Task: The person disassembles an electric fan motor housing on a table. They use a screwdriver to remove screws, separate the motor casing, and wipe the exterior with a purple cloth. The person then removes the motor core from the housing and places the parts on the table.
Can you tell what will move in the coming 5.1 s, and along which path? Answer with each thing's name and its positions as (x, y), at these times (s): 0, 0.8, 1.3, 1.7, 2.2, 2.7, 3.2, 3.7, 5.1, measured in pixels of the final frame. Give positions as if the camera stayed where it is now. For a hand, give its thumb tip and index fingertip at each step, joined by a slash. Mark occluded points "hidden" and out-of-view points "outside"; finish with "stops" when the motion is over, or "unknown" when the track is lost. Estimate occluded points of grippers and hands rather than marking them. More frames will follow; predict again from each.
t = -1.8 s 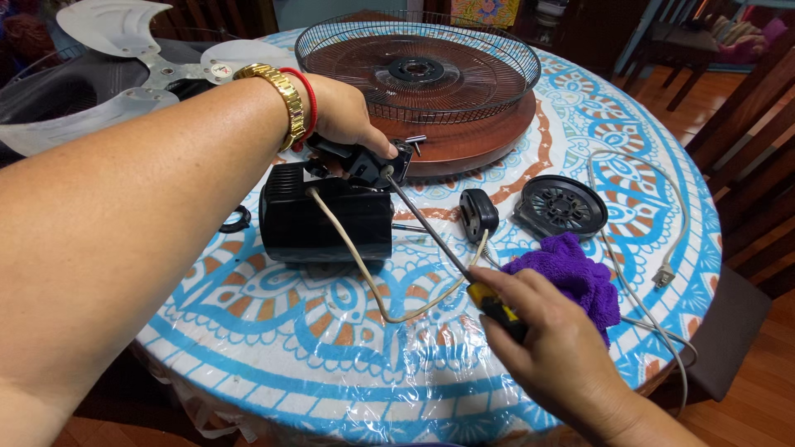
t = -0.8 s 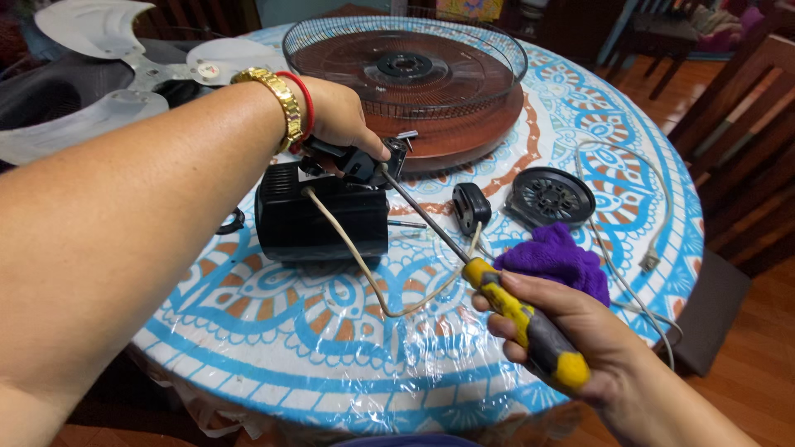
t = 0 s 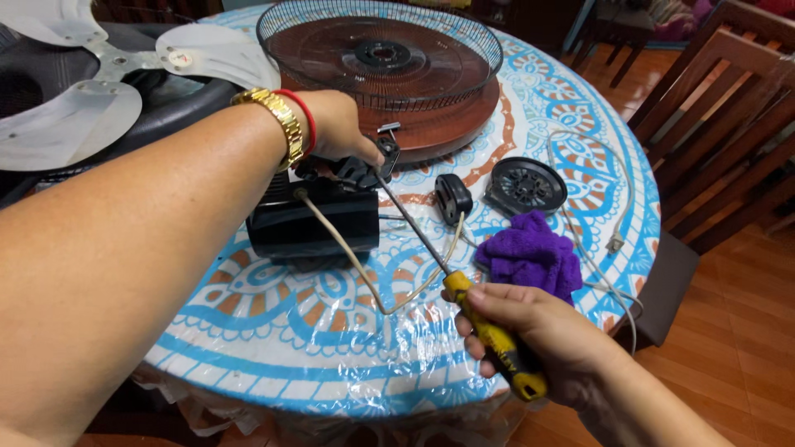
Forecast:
yellow and black screwdriver: (457, 286) (460, 277) (461, 277) (474, 275) (469, 281) (470, 290) (478, 305) (473, 292) (493, 289)
left hand: (381, 165)/(337, 162) (380, 166)/(342, 161) (375, 167)/(337, 161) (380, 153)/(334, 162) (372, 146)/(341, 156) (350, 146)/(317, 162) (334, 170)/(352, 163) (328, 163)/(352, 162) (339, 153)/(351, 152)
right hand: (470, 289)/(457, 310) (468, 292)/(470, 299) (490, 283)/(464, 312) (482, 298)/(489, 284) (499, 279)/(472, 301) (480, 312)/(484, 302) (499, 311)/(488, 339) (482, 312)/(490, 316) (507, 320)/(507, 320)

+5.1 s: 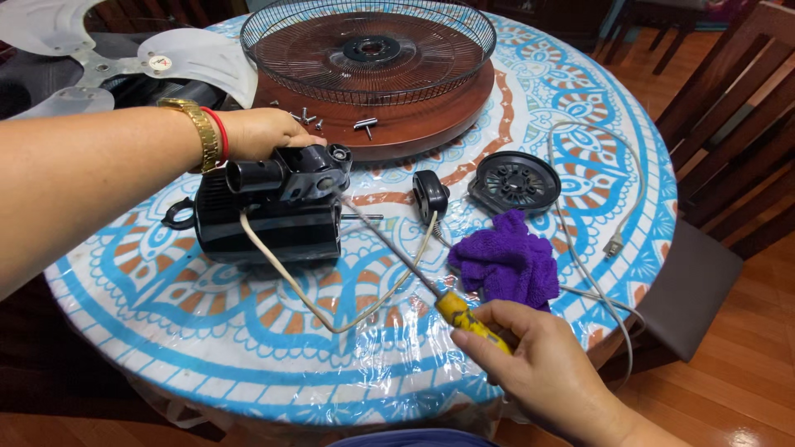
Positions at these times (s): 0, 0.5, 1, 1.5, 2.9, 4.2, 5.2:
yellow and black screwdriver: (445, 300) (424, 286) (416, 280) (410, 286) (445, 330) (401, 283) (281, 375)
black fan motor with neck bracket: (271, 216) (268, 213) (269, 213) (270, 216) (259, 222) (275, 244) (266, 235)
left hand: (304, 152)/(319, 150) (289, 148)/(319, 145) (280, 149)/(323, 142) (289, 156)/(308, 148) (277, 190)/(268, 184) (283, 262)/(273, 178) (206, 199)/(207, 192)
right hand: (453, 336)/(462, 335) (429, 316)/(446, 306) (423, 315)/(445, 307) (437, 303)/(423, 336) (483, 346)/(474, 379) (426, 303)/(438, 266) (288, 268)/(305, 216)

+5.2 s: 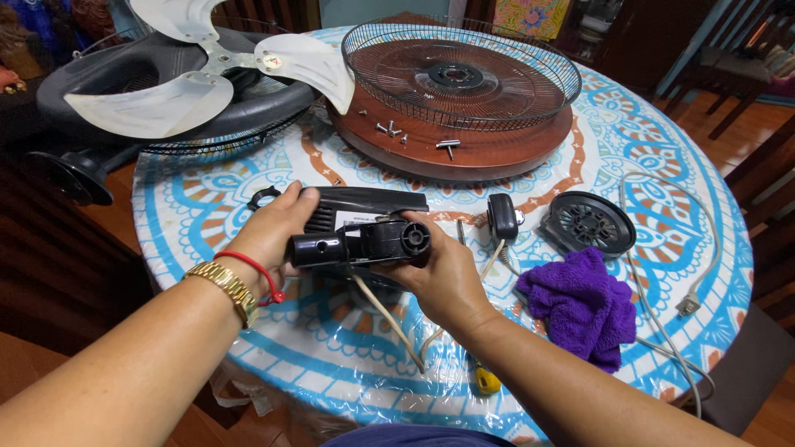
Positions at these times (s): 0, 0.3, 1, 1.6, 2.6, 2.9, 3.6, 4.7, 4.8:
left hand: (315, 189)/(305, 183) (289, 172)/(339, 204) (404, 279)/(377, 220) (414, 293)/(394, 247) (410, 275)/(396, 233) (424, 269)/(384, 261) (386, 315)/(368, 188) (393, 280)/(426, 201) (391, 271)/(426, 203)
right hand: (378, 265)/(399, 219) (383, 259)/(396, 232) (407, 277)/(421, 224) (411, 278)/(436, 228) (407, 261)/(434, 207) (424, 258)/(436, 212) (388, 270)/(444, 197) (386, 277)/(441, 219) (383, 269)/(440, 229)

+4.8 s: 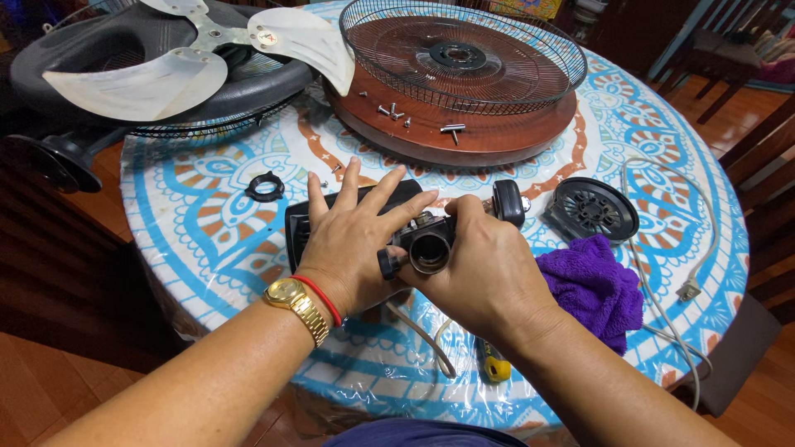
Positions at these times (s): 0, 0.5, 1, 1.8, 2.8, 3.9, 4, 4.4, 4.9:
purple cloth: (594, 288) (594, 288) (594, 288) (594, 288) (594, 288) (594, 288) (594, 288) (605, 304) (587, 166)
left hand: (401, 262)/(439, 192) (399, 249)/(435, 203) (421, 273)/(427, 204) (429, 258)/(426, 177) (425, 231)/(426, 171) (429, 239)/(434, 176) (429, 244)/(432, 180) (430, 247)/(429, 179) (453, 254)/(436, 198)
right hand: (397, 262)/(455, 219) (400, 251)/(452, 226) (434, 245)/(438, 211) (475, 231)/(488, 170) (494, 247)/(503, 181) (500, 229)/(496, 189) (507, 231)/(497, 191) (576, 298)/(553, 266) (583, 138)/(571, 119)

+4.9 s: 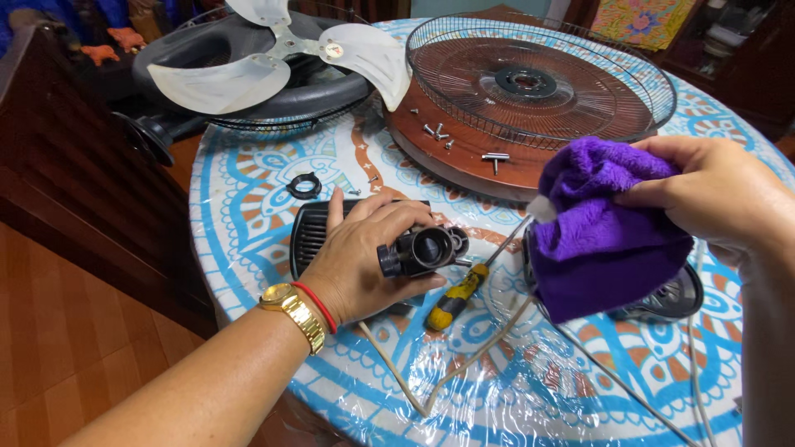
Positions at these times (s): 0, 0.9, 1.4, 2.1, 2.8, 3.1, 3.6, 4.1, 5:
black fan motor with neck bracket: (365, 243) (380, 241) (361, 231) (349, 256) (357, 262) (368, 267) (401, 246) (327, 248) (329, 259)
purple cloth: (606, 228) (591, 338) stops
left hand: (438, 290)/(433, 230) (407, 252)/(401, 230) (361, 230)/(355, 166) (310, 315)/(310, 195) (278, 240)/(292, 225) (331, 250)/(313, 201) (392, 300)/(316, 136) (255, 200)/(282, 206) (281, 239)/(252, 248)
right hand: (626, 194)/(618, 171) (440, 280)/(436, 256) (414, 262)/(416, 265) (403, 270)/(411, 274) (425, 285)/(428, 288) (431, 302)/(423, 289) (454, 293)/(429, 265) (405, 278)/(395, 272) (420, 278)/(401, 256)

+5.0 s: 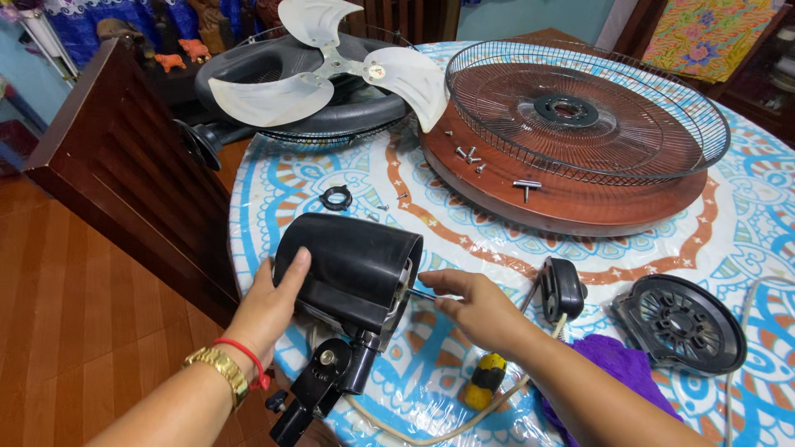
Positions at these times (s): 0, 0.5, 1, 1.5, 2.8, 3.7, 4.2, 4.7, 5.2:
black fan motor with neck bracket: (348, 276) (351, 274) (341, 269) (340, 275) (407, 279) (446, 294) (432, 289) (408, 278) (410, 273)
left hand: (304, 253)/(277, 258) (366, 393)/(313, 334) (358, 400)/(325, 323) (363, 402)/(334, 330) (418, 384)/(417, 284) (487, 311)/(470, 253) (497, 293)/(458, 257) (494, 274)/(454, 226) (481, 254)/(491, 204)
right hand: (436, 303)/(420, 279) (514, 308)/(507, 285) (557, 347)/(555, 323) (461, 353)/(461, 330) (471, 302)/(449, 319) (442, 314)/(472, 262) (446, 295)/(481, 265) (445, 287)/(479, 256) (466, 279)/(473, 254)

